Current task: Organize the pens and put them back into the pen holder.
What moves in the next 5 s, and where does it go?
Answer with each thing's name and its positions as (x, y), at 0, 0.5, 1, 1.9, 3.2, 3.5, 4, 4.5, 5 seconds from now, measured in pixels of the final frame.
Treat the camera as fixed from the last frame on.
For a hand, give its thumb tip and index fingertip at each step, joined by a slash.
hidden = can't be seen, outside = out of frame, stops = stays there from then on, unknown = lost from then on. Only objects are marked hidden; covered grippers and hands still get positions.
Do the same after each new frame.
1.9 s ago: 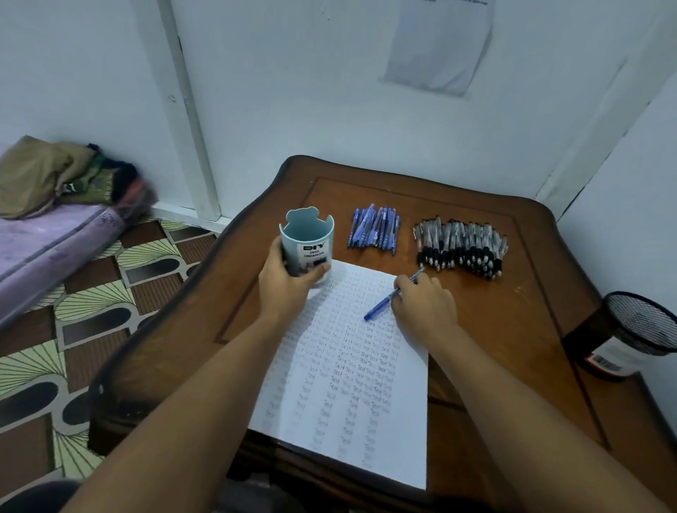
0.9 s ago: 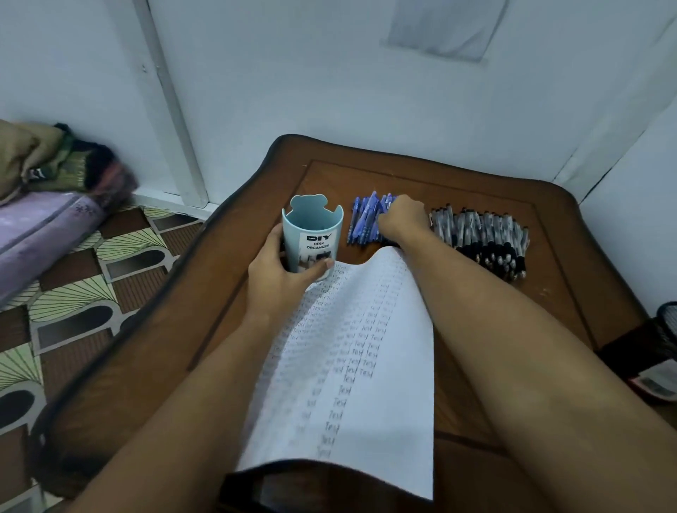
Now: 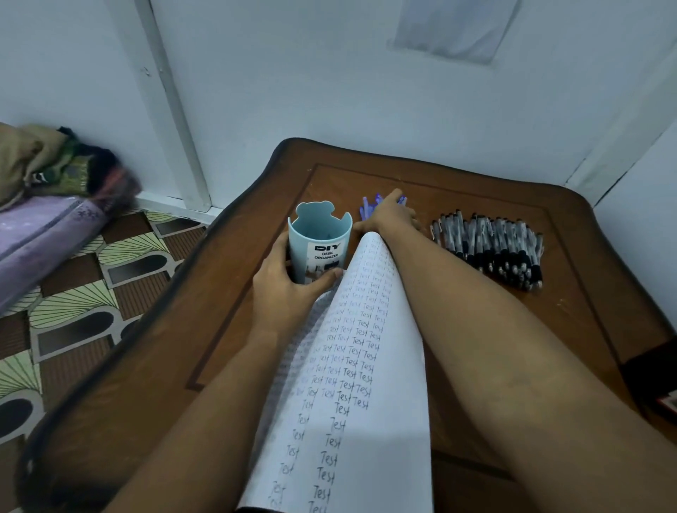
light blue pen holder: (319, 243) (320, 243) (327, 246) (323, 251) (324, 250) (316, 255) (324, 253) stops
bunch of blue pens: (374, 209) (370, 218) (374, 215) (352, 138) (367, 141) (336, 153) (338, 173) (326, 205) (325, 218)
right hand: (353, 225)/(394, 201) (373, 235)/(387, 223) (375, 241)/(392, 215) (319, 160)/(340, 136) (334, 164)/(369, 141) (310, 181)/(339, 150) (315, 191)/(346, 151) (313, 193)/(338, 159) (333, 180)/(340, 167)

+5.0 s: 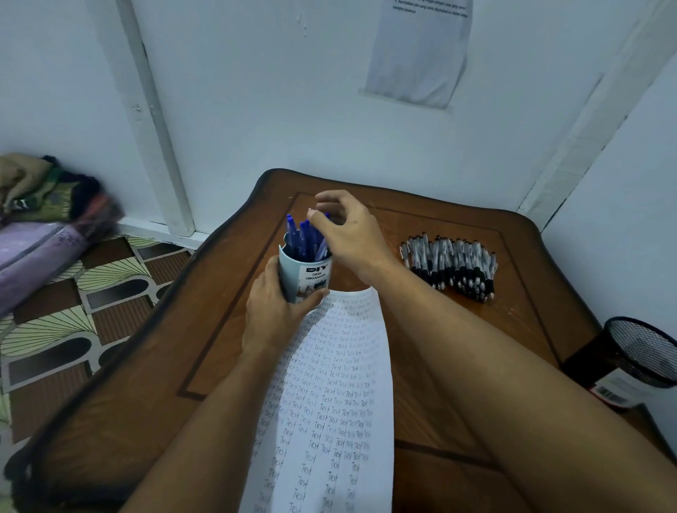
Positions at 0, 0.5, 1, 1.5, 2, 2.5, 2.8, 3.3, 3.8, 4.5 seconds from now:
paper sheet with handwriting: (328, 393) (343, 396) (349, 403) (366, 418) stops
black mesh pen holder: (620, 363) (620, 363) (620, 363) (620, 363) (620, 359) (568, 345) (550, 345) (554, 350) (525, 384) (525, 384)
left hand: (330, 290)/(284, 252) (327, 291)/(279, 258) (325, 299)/(282, 267) (404, 355)/(359, 306) (406, 369)/(369, 330) (410, 371)/(385, 331) (410, 372)/(384, 332) (407, 367)/(391, 335) (421, 296)/(398, 278) (446, 250)/(407, 231)
right hand: (311, 208)/(316, 197) (372, 285)/(374, 283) (383, 328)/(388, 309) (455, 334)/(477, 317) (577, 377)/(676, 400) (545, 365)/(618, 371) (527, 368)/(598, 374) (511, 370)/(516, 380) (482, 265)/(485, 280) (448, 258)/(499, 244)

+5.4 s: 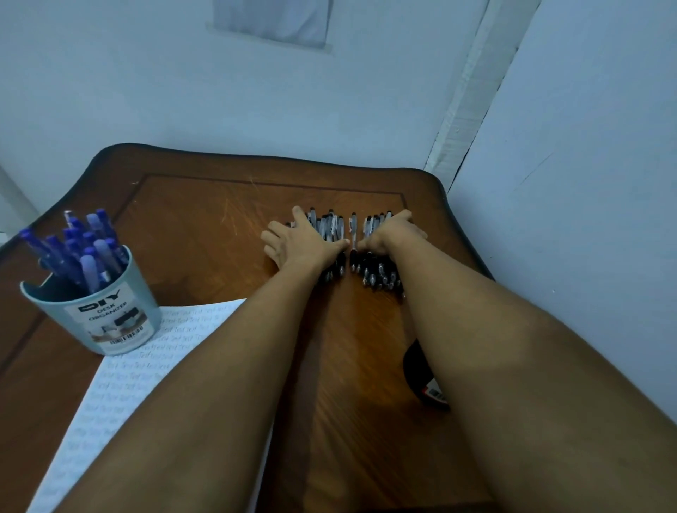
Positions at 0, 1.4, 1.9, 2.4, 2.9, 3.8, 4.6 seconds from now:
bunch of black pens: (329, 241) (338, 242) (333, 243) (323, 233) (312, 215) (275, 137) (490, 232)
bunch of black pens: (379, 252) (389, 259) (383, 257) (380, 251) (351, 239) (389, 184) (593, 251)
left hand: (348, 236)/(293, 208) (370, 241)/(309, 203) (361, 250)/(312, 203) (337, 252)/(304, 204) (313, 245)/(288, 199) (316, 163)/(247, 100) (512, 251)/(449, 178)
right hand: (358, 246)/(413, 215) (367, 246)/(407, 231) (355, 233)/(414, 219) (360, 255)/(406, 219) (351, 259)/(368, 221) (352, 197)/(386, 162) (497, 250)/(531, 220)

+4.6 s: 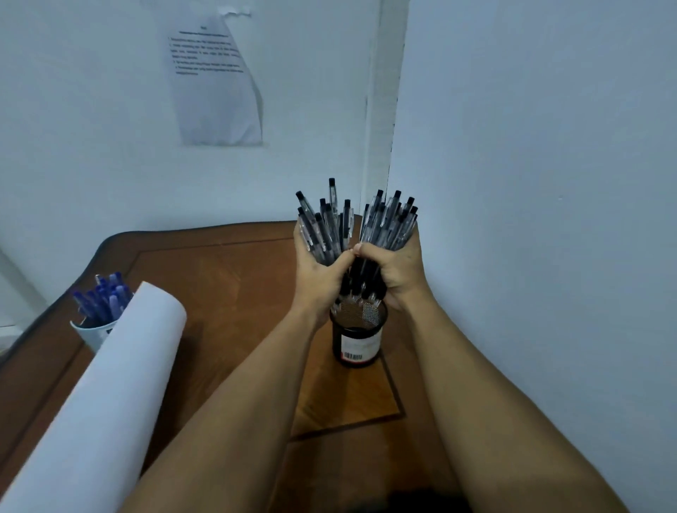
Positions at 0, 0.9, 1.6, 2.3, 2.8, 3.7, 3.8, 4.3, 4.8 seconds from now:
paper sheet with handwriting: (100, 407) (100, 407) (100, 407) (100, 407) (100, 407) (100, 407) (100, 407) (100, 407) (81, 482)
bunch of black pens: (329, 241) (349, 251) (354, 289) (362, 300) (351, 311) stops
bunch of black pens: (380, 241) (389, 254) (384, 293) (384, 301) (373, 322) stops
left hand: (357, 251)/(318, 218) (361, 255)/(335, 229) (360, 248)/(358, 240) (360, 271)/(370, 261) (383, 352)/(349, 291) (381, 340)/(348, 297) (382, 341)/(348, 296) (314, 324)/(304, 289) (169, 319)/(129, 284)
right hand: (354, 253)/(371, 232) (358, 260)/(384, 236) (360, 268)/(375, 244) (393, 242)/(364, 238) (333, 263)/(345, 249) (336, 281)/(325, 268) (346, 273)/(333, 263) (387, 236)/(374, 240) (330, 327)/(408, 272)

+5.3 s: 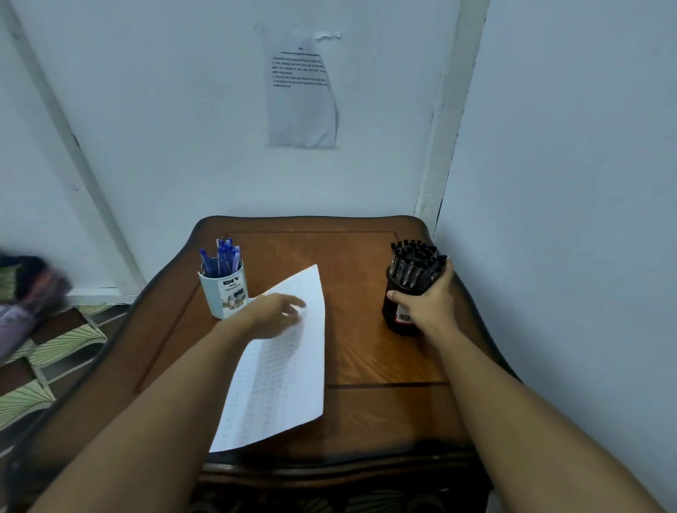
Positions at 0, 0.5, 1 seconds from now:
paper sheet with handwriting: (277, 362) (283, 374) (281, 377)
black mesh pen holder: (406, 304) (340, 255) (322, 292)
bunch of black pens: (405, 265) (325, 217) (298, 257)
bunch of black pens: (428, 270) (339, 223) (307, 258)
left hand: (297, 315)/(304, 303) (310, 355)/(311, 323) (289, 341)/(289, 327)
right hand: (387, 296)/(446, 255) (319, 252)/(371, 212) (301, 289)/(347, 247)

